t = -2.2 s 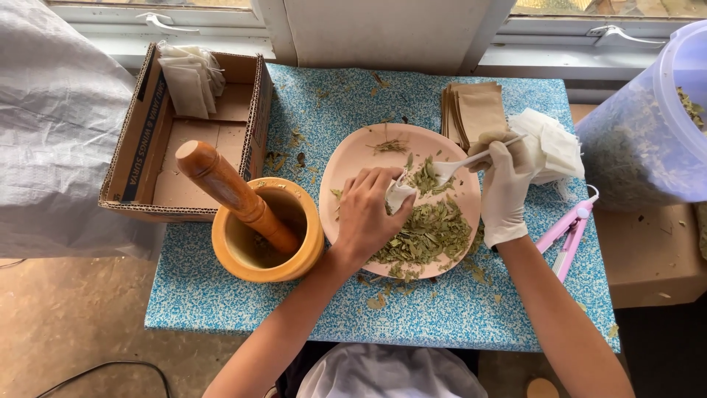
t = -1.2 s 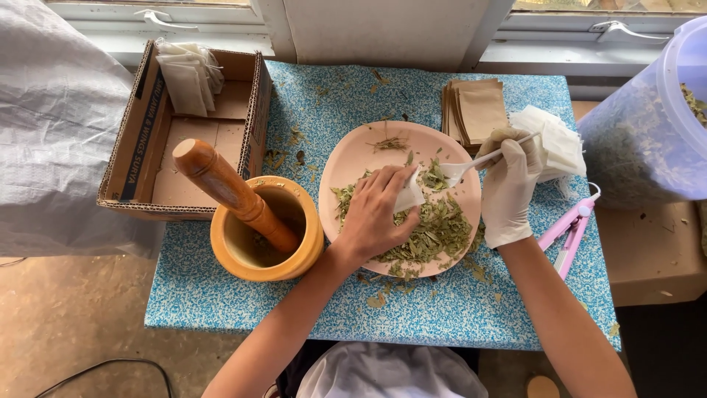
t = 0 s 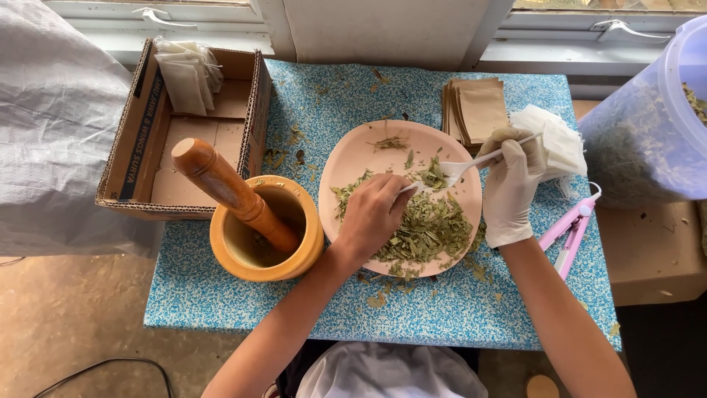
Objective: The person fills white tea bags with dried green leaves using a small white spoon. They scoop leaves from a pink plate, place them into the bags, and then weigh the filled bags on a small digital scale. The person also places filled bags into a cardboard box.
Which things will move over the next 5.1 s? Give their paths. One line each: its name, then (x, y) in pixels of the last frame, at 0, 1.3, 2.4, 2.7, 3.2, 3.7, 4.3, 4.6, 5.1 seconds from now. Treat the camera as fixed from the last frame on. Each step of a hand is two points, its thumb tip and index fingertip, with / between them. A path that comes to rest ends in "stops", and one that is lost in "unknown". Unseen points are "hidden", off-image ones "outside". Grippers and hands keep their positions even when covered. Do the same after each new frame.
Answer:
small white plastic spoon: (468, 165) (464, 165) (450, 172) (444, 181) (437, 195) (443, 191) (456, 176) (424, 194) (451, 173)
white tea bag: (411, 189) (405, 205) (409, 189) (407, 189) (407, 193) (408, 190) (382, 179) (383, 179) (388, 182)
left hand: (411, 192)/(411, 189) (425, 199)/(410, 201) (404, 203)/(410, 163) (406, 199)/(409, 166) (410, 201)/(411, 167) (411, 197)/(412, 166) (398, 179)/(384, 151) (399, 180)/(386, 151) (405, 184)/(392, 152)
right hand: (507, 140)/(498, 136) (499, 141)/(490, 139) (480, 152)/(472, 151) (459, 166)/(446, 171) (450, 192)/(438, 187) (455, 188)/(447, 180) (476, 147)/(461, 147) (435, 167)/(422, 164) (481, 144)/(469, 140)

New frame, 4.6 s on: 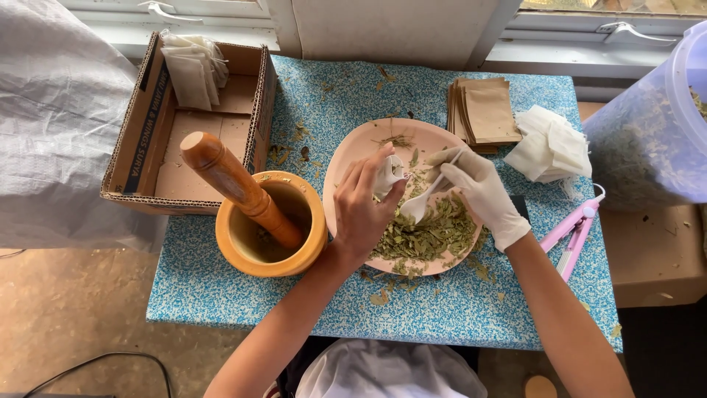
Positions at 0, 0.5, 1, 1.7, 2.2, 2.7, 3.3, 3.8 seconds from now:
small white plastic spoon: (429, 192) (457, 173) (468, 161) (448, 193) (466, 170) (433, 196) (442, 201) (442, 201)
white tea bag: (389, 177) (394, 180) (401, 186) (403, 183) (401, 184) (405, 184) (415, 188) (416, 185)
left hand: (405, 178)/(393, 148) (411, 183)/(399, 150) (418, 192)/(405, 158) (417, 193)/(404, 157) (417, 191)/(405, 156) (393, 164)/(417, 147) (407, 173)/(429, 150) (401, 168)/(417, 141)
right hand: (440, 166)/(428, 162) (487, 144)/(475, 140) (510, 141)/(498, 134) (459, 207)/(455, 198) (493, 172)/(476, 160) (436, 166)/(454, 137) (425, 177)/(425, 169) (429, 173)/(427, 170)

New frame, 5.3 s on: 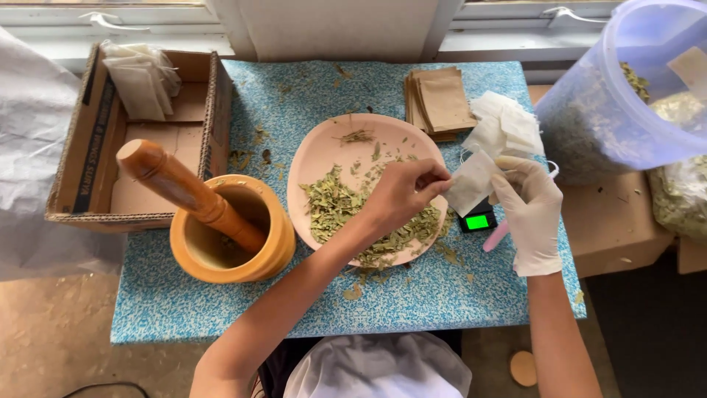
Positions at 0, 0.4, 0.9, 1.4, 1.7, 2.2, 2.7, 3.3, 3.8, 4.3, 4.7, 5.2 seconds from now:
small white plastic spoon: (393, 188) (393, 188) (393, 188) (393, 188) (393, 188) (393, 188) (393, 188) (393, 188) (381, 191) (394, 187) (393, 216) (387, 203)
white tea bag: (470, 182) (486, 191) (481, 196) (481, 196) (481, 196) (478, 196) (485, 180) (380, 166) (346, 163) (323, 152) stops
left hand: (452, 186)/(452, 180) (469, 187)/(471, 186) (462, 180)/(467, 176) (459, 177)/(466, 175) (460, 177)/(467, 175) (458, 178)/(466, 174) (475, 179)/(481, 154) (389, 169)/(374, 167) (353, 163)/(357, 165) (338, 149)/(329, 160) (333, 146)/(325, 160) (327, 144)/(321, 159)
right hand: (489, 177)/(496, 159) (507, 189)/(513, 177) (515, 185)/(516, 182) (516, 185)/(517, 186) (514, 187)/(516, 187) (501, 193)/(507, 192) (503, 180)/(505, 179) (421, 173)/(401, 163) (399, 183)/(403, 178) (430, 188)/(418, 194) (428, 218)/(412, 219) (420, 208)/(393, 204)

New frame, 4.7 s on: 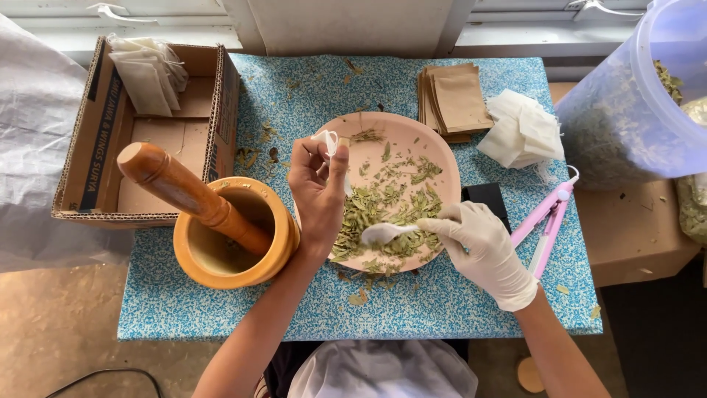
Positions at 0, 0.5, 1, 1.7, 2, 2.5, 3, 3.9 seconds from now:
small white plastic spoon: (404, 229) (399, 214) (408, 202) (425, 179) (419, 170) (415, 184) (428, 179) (423, 185)
white tea bag: (335, 158) (334, 159) (364, 164) (363, 169) (369, 174) (377, 179) (360, 168) (375, 179)
left hand: (343, 148)/(334, 163) (337, 146)/(330, 162) (379, 170)/(366, 164) (371, 178)/(372, 157) (386, 185)/(373, 159) (377, 167)/(373, 167) (375, 164)/(357, 175) (392, 188)/(381, 164)
right hand: (441, 224)/(423, 225) (433, 213)/(404, 209) (436, 194)/(419, 196) (466, 161)/(454, 163) (463, 159)/(449, 160) (452, 164)/(437, 169) (471, 157)/(454, 164) (455, 164)/(438, 172)

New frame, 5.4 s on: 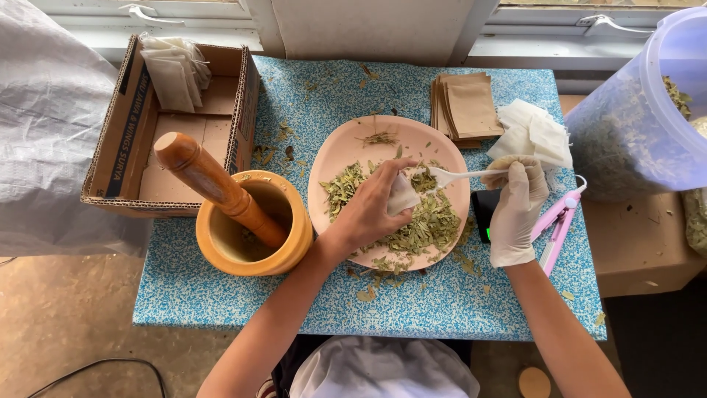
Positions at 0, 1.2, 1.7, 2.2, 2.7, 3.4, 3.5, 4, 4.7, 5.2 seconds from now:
white tea bag: (402, 195) (398, 198) (394, 206) stops
left hand: (407, 212)/(416, 161) (426, 214)/(415, 159) (398, 178)/(401, 162) (398, 176)/(400, 163) (398, 176)/(400, 162) (397, 177)/(399, 162) (398, 177)/(400, 162) (399, 177)/(399, 160) (399, 179)/(402, 162) (401, 181)/(404, 164)

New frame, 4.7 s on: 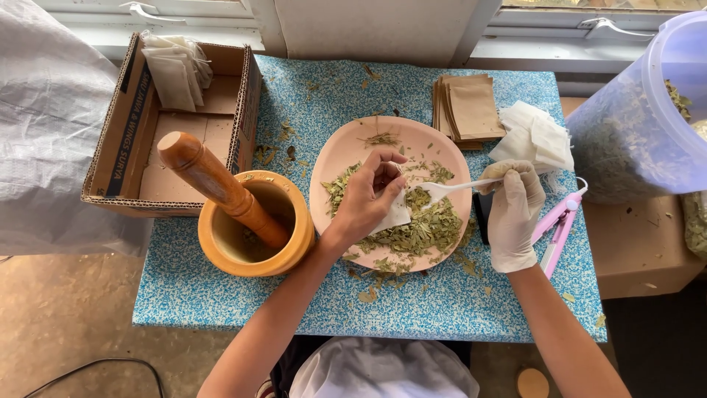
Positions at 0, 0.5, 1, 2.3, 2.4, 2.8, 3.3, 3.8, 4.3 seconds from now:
small white plastic spoon: (455, 188) (454, 186) (444, 195) (431, 195) (439, 191) (465, 176) (458, 198) (458, 195) (437, 199)
white tea bag: (393, 211) (394, 211) (399, 211) (405, 182) (403, 180) (386, 170) (383, 164) stops
left hand: (402, 180)/(404, 163) (403, 181)/(406, 165) (410, 185)/(410, 170) (393, 194)/(403, 159) (391, 191)/(399, 158) (390, 184)/(384, 150) (393, 177)/(377, 142) (399, 178)/(378, 147) (405, 178)/(380, 150)
right hand: (513, 168)/(492, 174) (509, 168)/(489, 173) (495, 175)/(473, 183) (460, 213)/(450, 203) (481, 212)/(463, 199) (537, 176)/(510, 172) (508, 177)/(487, 184) (503, 174)/(482, 185) (474, 174)/(455, 184)

